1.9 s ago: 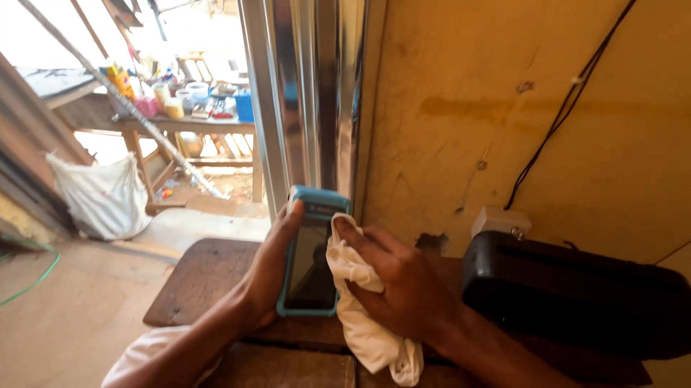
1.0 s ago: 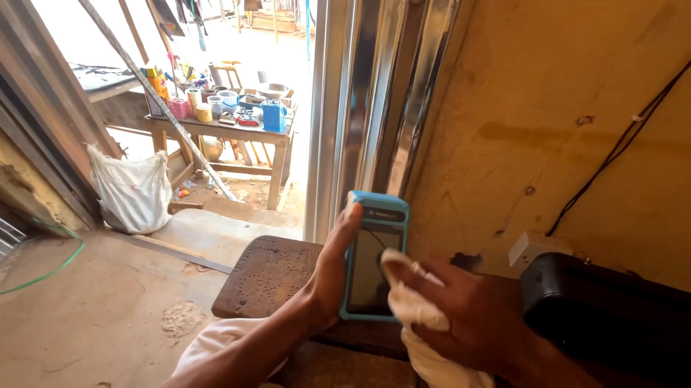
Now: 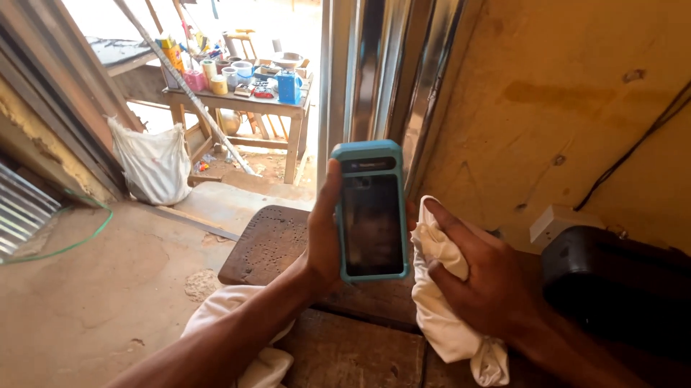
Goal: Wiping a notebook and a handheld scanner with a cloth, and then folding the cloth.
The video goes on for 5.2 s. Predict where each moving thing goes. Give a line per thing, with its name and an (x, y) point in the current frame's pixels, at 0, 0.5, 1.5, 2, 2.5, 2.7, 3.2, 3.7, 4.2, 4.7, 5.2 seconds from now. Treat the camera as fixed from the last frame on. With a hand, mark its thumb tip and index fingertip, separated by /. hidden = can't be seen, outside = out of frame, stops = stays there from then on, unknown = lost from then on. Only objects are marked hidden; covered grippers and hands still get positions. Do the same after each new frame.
blue and black handheld scanner: (371, 212) (370, 218) (375, 218) (361, 214) (381, 217) (386, 238) (387, 235) (347, 212) (354, 213) (383, 208) (385, 240)
cream wiping cloth: (445, 296) (432, 302) (441, 301) (446, 309) (397, 283) (421, 264) (441, 264) (421, 266) (436, 243) (400, 269) (414, 251)
left hand: (332, 168)/(403, 199) (330, 170)/(400, 186) (335, 173)/(403, 190) (317, 166)/(386, 185) (360, 177)/(392, 185) (373, 179)/(398, 186) (356, 180)/(400, 195) (295, 169)/(366, 179) (305, 166)/(374, 180) (361, 188)/(386, 192) (370, 190)/(382, 188)
right hand: (431, 268)/(427, 196) (416, 268)/(413, 204) (423, 272)/(419, 204) (424, 274)/(427, 224) (401, 289)/(389, 257) (427, 273)/(412, 230) (443, 258)/(436, 213) (404, 273)/(437, 224) (435, 242)/(449, 207) (396, 304)/(387, 256) (402, 275)/(400, 233)

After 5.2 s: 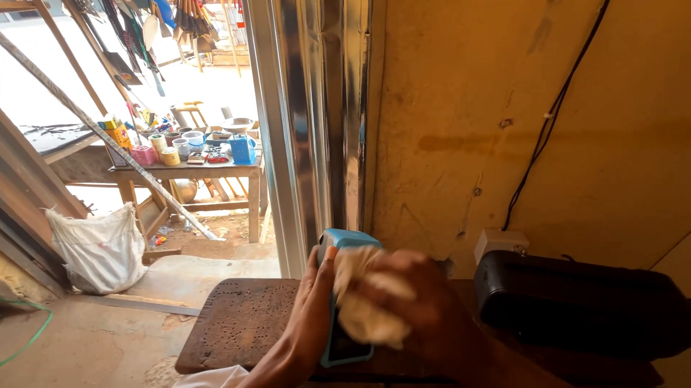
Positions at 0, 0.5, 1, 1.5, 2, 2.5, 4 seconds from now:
blue and black handheld scanner: (343, 293) (347, 278) (334, 281) (327, 283) (312, 273) (323, 278) (327, 282)
cream wiping cloth: (367, 300) (342, 344) (362, 305) (381, 291) (399, 334) (398, 338) (402, 349)
left hand: (320, 250)/(335, 243) (305, 244)/(363, 269) (301, 245)/(356, 264) (283, 241)/(342, 250) (261, 239)/(330, 240) (277, 236)/(345, 245) (282, 240)/(350, 250)
right hand: (361, 325)/(351, 286) (351, 358)/(326, 340) (378, 327)/(354, 282) (384, 306)/(370, 260) (418, 257)/(404, 259) (399, 282)/(398, 269) (415, 293)/(409, 280)

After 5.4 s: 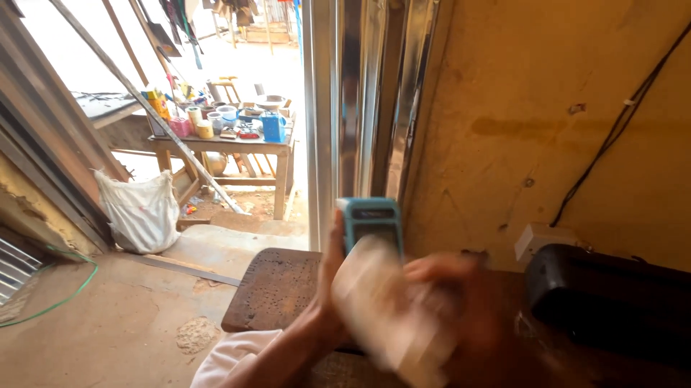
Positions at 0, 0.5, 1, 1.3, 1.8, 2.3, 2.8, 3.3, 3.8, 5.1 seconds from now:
blue and black handheld scanner: (370, 237) (401, 250) (381, 264) (380, 267) (397, 258) (397, 251) (377, 265) (373, 259) (369, 255) (369, 255)
cream wiping cloth: (387, 310) (393, 311) (406, 300) (399, 293) (382, 313) (392, 294) (425, 269) (434, 261) (430, 304) (429, 299)
left hand: (330, 217)/(389, 230) (366, 224)/(397, 237) (361, 221)/(396, 236) (360, 220)/(383, 221) (367, 221)/(388, 227) (363, 225)/(393, 243) (348, 219)/(398, 247) (333, 215)/(394, 231) (316, 216)/(394, 224) (322, 212)/(396, 227)
right hand: (403, 309)/(406, 263) (388, 344)/(385, 293) (411, 304)/(409, 269) (391, 320)/(375, 286) (383, 337)/(367, 296) (392, 330)/(390, 290) (425, 290)/(417, 247) (444, 279)/(425, 225) (407, 300)/(403, 250) (413, 303)/(407, 242)

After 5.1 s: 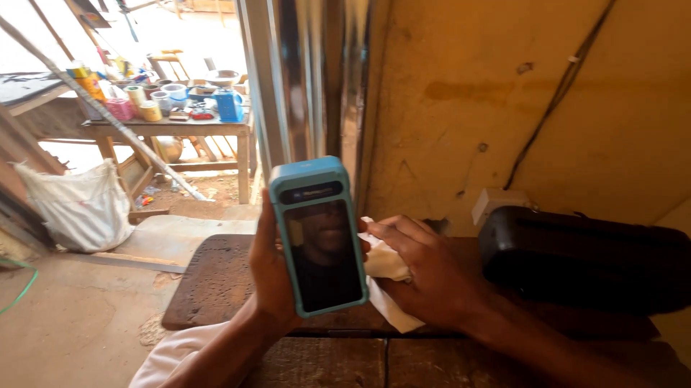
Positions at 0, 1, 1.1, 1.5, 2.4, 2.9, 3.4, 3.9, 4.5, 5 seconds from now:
blue and black handheld scanner: (320, 237) (338, 238) (334, 239) (329, 232) (351, 232) (339, 249) (334, 248) (336, 257) (342, 257) (318, 238)
cream wiping cloth: (387, 275) (400, 291) (396, 291) (393, 284) (343, 289) (359, 272) (382, 241) (373, 252) (383, 242) (391, 275)
left hand: (262, 194)/(347, 204) (278, 196)/(357, 200) (274, 196)/(355, 199) (272, 192)/(354, 198) (316, 213)/(338, 203) (309, 204)/(358, 220) (302, 197)/(349, 207) (315, 202)/(336, 195) (312, 203)/(352, 211) (261, 198)/(341, 202)
right hand: (371, 281)/(361, 219) (383, 281)/(371, 246) (381, 279)/(369, 244) (385, 274)/(369, 241) (357, 310)/(339, 267) (368, 282)/(367, 231) (386, 265)/(373, 210) (381, 272)/(366, 220) (397, 258)/(374, 206) (389, 264)/(367, 232)

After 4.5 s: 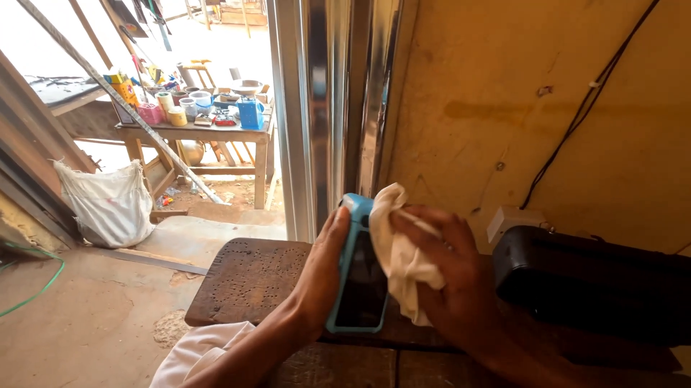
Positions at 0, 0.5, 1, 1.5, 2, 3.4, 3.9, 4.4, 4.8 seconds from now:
blue and black handheld scanner: (361, 265) (340, 245) (340, 246) (345, 248) (354, 259) (376, 252) (352, 251) (351, 246) (378, 278)
cream wiping cloth: (402, 253) (407, 288) (409, 289) (414, 258) (398, 251) (360, 314) (416, 258) (420, 258) (379, 295)
left hand: (337, 212)/(373, 222) (291, 203)/(364, 213) (290, 204)/(368, 219) (301, 202)/(366, 216) (327, 208)/(374, 229) (341, 219)/(378, 242) (309, 199)/(378, 220) (317, 203)/(357, 211) (362, 227)/(388, 224)
right hand: (414, 271)/(396, 218) (406, 276)/(386, 244) (408, 278)/(387, 251) (407, 279)/(413, 230) (407, 266)/(399, 214) (366, 329)/(355, 287) (423, 256)/(410, 210) (423, 251)/(424, 218) (380, 312)/(379, 268)

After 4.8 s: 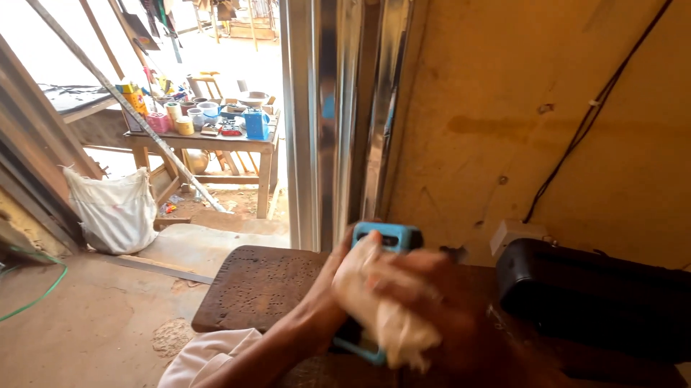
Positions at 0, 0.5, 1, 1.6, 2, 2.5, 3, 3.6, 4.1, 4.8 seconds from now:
blue and black handheld scanner: (378, 286) (373, 263) (360, 278) (323, 256) (319, 254) (342, 267) (331, 268) (329, 272) (340, 257) (354, 240)
cream wiping cloth: (380, 302) (357, 331) (414, 271) (382, 328) (398, 314) (411, 270) (395, 294) (405, 299) (413, 303) (415, 302)
left hand: (363, 236)/(387, 233) (350, 231)/(361, 219) (354, 221)/(372, 227) (305, 208)/(364, 231) (283, 207)/(350, 221) (328, 218)/(358, 230) (311, 215)/(365, 237) (298, 236)/(323, 198) (326, 228)/(319, 190) (335, 211)/(329, 185)
right hand: (380, 318)/(380, 275) (377, 331)/(370, 295) (426, 276)/(420, 232) (385, 340)/(365, 304) (394, 306)/(377, 279) (416, 272)/(417, 229) (397, 277)/(388, 257) unknown

